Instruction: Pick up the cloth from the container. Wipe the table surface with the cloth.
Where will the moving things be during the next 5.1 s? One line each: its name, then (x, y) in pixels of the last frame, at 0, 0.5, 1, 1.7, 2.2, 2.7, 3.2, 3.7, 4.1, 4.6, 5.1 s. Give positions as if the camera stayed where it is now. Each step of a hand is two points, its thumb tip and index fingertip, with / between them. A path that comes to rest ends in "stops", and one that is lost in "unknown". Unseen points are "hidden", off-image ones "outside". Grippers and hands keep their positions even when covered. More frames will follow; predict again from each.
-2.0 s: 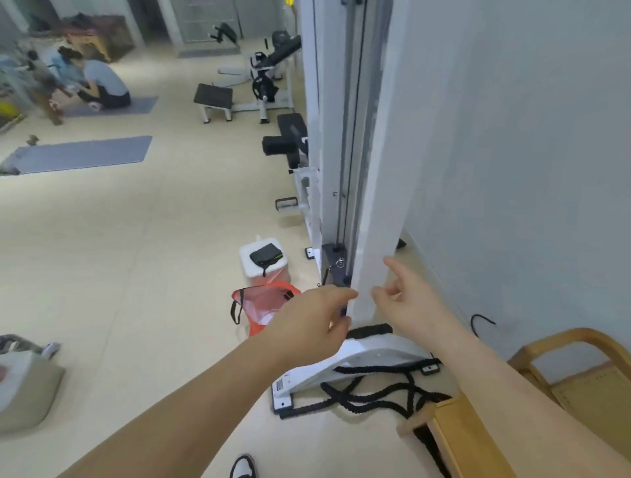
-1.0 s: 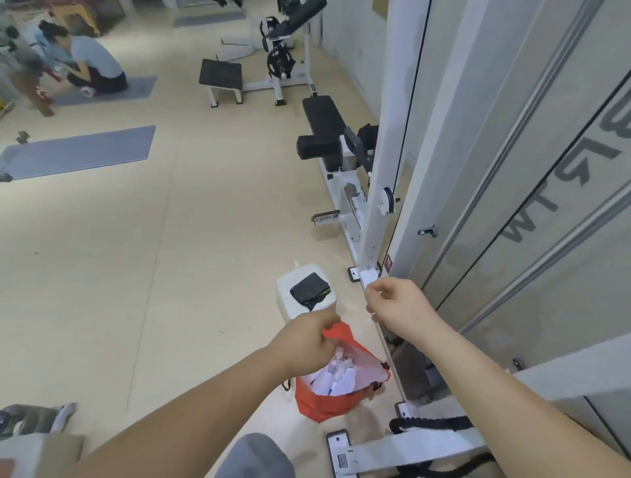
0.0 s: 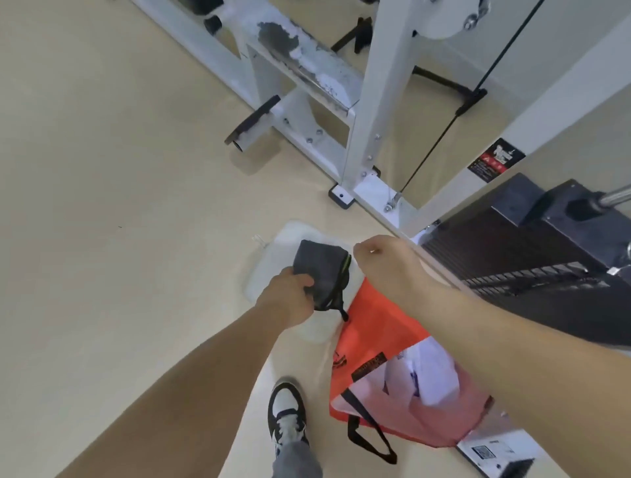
dark grey cloth with green lining: (322, 272) (320, 274) (406, 263) hidden hidden hidden hidden hidden hidden hidden hidden
left hand: (305, 292)/(313, 283) (315, 298)/(310, 288) (433, 290)/(419, 254) unknown
right hand: (363, 247)/(364, 265) (359, 262)/(362, 275) (440, 255)/(425, 281) unknown

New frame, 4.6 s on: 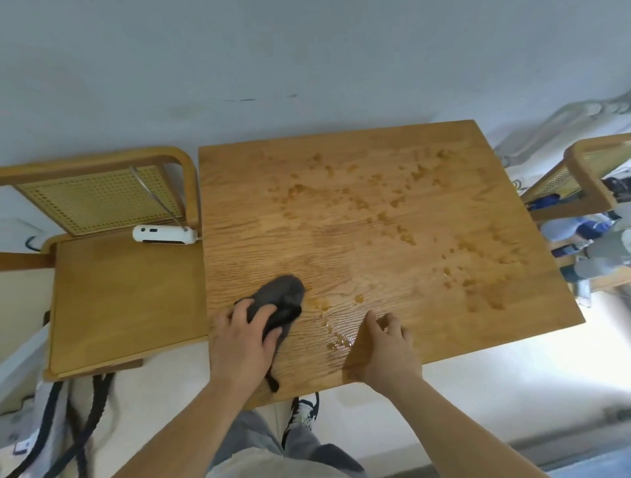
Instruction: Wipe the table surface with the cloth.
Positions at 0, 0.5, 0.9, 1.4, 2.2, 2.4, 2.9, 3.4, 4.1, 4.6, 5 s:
dark grey cloth with green lining: (276, 304) (301, 283) (305, 294) (292, 316) (257, 315) (308, 352) (342, 328) (366, 305) (358, 314) (342, 321) (278, 290)
left hand: (277, 329)/(271, 306) (303, 302)/(286, 272) (307, 315)/(296, 285) (305, 342)/(289, 309) (271, 338)/(251, 310) (298, 363)/(301, 328) (329, 332)/(343, 305) (353, 312)/(362, 287) (364, 337)/(355, 306) (342, 342)/(336, 309) (285, 310)/(273, 284)
right hand: (349, 371)/(371, 308) (349, 367)/(370, 305) (352, 365)/(370, 305) (351, 367)/(371, 306) (350, 368)/(370, 305) (350, 365)/(368, 303) (365, 356)/(380, 293) (380, 346)/(391, 278) (383, 348)/(391, 279) (356, 341)/(360, 269) (312, 297)/(309, 232)

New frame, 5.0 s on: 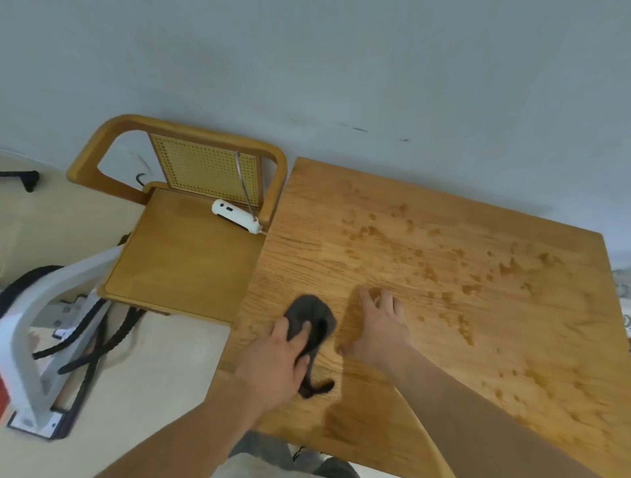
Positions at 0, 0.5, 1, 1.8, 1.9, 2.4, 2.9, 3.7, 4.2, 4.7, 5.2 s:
dark grey cloth with green lining: (310, 323) (336, 266) (352, 259) (338, 254) (334, 259) (333, 259) (321, 241) (321, 259) (332, 271) (368, 247) (389, 264)
left hand: (307, 347)/(307, 314) (327, 280)/(341, 258) (342, 266)/(361, 254) (333, 272)/(342, 249) (327, 258)/(339, 243) (324, 280)/(332, 257) (324, 264)/(329, 254) (315, 270)/(302, 268) (317, 284)/(334, 257) (360, 250)/(361, 223) (405, 236)/(399, 232)
right hand: (338, 347)/(363, 280) (333, 325)/(362, 269) (334, 330)/(358, 280) (335, 328)/(361, 272) (335, 328)/(359, 276) (335, 326)/(358, 278) (335, 329)/(357, 280) (335, 327)/(362, 270) (334, 327)/(360, 274) (398, 274)/(403, 254) (411, 260)/(409, 236)

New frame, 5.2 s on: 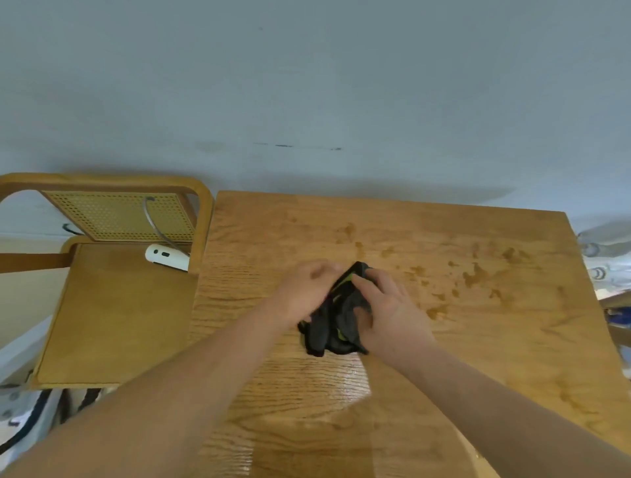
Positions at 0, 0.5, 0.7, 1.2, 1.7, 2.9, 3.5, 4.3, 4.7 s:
dark grey cloth with green lining: (336, 313) (338, 273) (341, 230) (367, 215) (317, 228) (342, 310) (408, 238) (417, 244) (412, 256)
left hand: (347, 279)/(343, 268) (276, 317)/(267, 241) (276, 317)/(268, 241) (276, 314)/(267, 239) (277, 312)/(268, 237) (293, 331)/(298, 273) (338, 344)/(319, 272) stops
right hand: (359, 307)/(354, 273) (321, 304)/(326, 252) (317, 241)/(359, 204) (360, 235)/(373, 210) (322, 253)/(319, 220) (352, 334)/(344, 299) (406, 258)/(412, 231) (408, 263)/(420, 244) (425, 280)/(418, 246)

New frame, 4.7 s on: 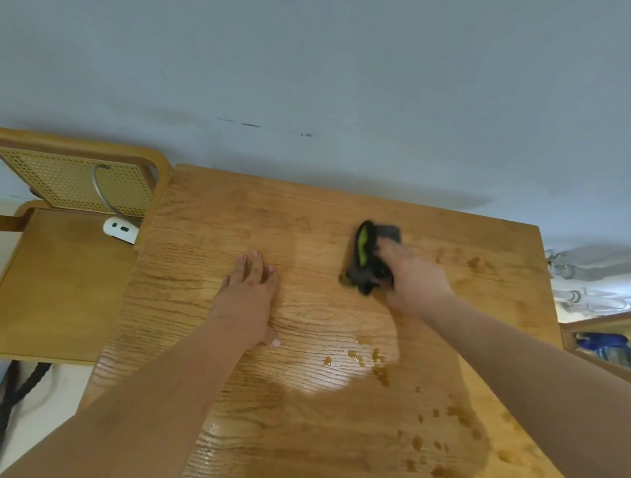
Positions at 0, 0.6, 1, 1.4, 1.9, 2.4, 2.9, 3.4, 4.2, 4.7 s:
dark grey cloth with green lining: (370, 256) (356, 287) (322, 354) (380, 342) (362, 372) (338, 449) (287, 441) (346, 446) outside (349, 475)
left hand: (279, 340)/(271, 259) (279, 340)/(270, 259) (276, 347)/(272, 282) (285, 448)/(275, 354) (276, 449)/(273, 353) (279, 454)/(276, 355) outside/(246, 399) outside/(262, 425) outside outside/(357, 449)
right hand: (380, 283)/(378, 247) (367, 323)/(361, 280) (310, 394)/(324, 345) (374, 372)/(387, 323) (374, 408)/(365, 356) outside/(336, 451) outside/(298, 417) (325, 476)/(361, 434) outside outside

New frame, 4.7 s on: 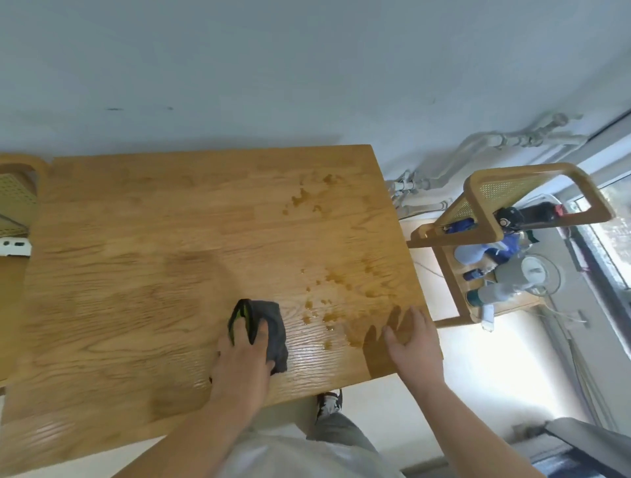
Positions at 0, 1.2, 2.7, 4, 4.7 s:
dark grey cloth with green lining: (259, 333) (388, 353) (355, 322) (380, 296) (391, 286)
left hand: (273, 357)/(262, 315) (393, 368)/(383, 337) (361, 342)/(354, 306) (392, 311)/(378, 288) (384, 299)/(385, 275)
right hand: (385, 329)/(408, 311) (419, 329)/(426, 313) (422, 325)/(429, 306) (417, 293)/(417, 296) (427, 287)/(424, 285)

